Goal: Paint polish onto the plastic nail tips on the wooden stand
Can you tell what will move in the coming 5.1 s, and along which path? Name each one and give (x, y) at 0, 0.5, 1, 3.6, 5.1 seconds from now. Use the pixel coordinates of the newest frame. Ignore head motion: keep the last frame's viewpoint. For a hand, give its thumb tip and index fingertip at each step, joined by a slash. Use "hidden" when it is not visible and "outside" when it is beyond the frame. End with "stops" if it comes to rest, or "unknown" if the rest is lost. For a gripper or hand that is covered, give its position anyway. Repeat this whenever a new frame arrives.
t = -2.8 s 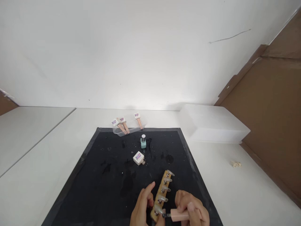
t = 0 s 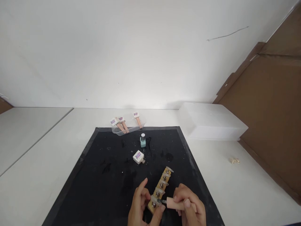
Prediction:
wooden nail tip stand: (160, 189) (158, 189) (156, 189) (168, 203) (167, 203)
pink-handled nail polish brush: (178, 205) (183, 192) (166, 156) (161, 167) (159, 168)
right hand: (185, 198)/(174, 204) (180, 188)/(180, 188) (164, 150)/(162, 161) (157, 158)/(158, 168) (154, 158)/(156, 166)

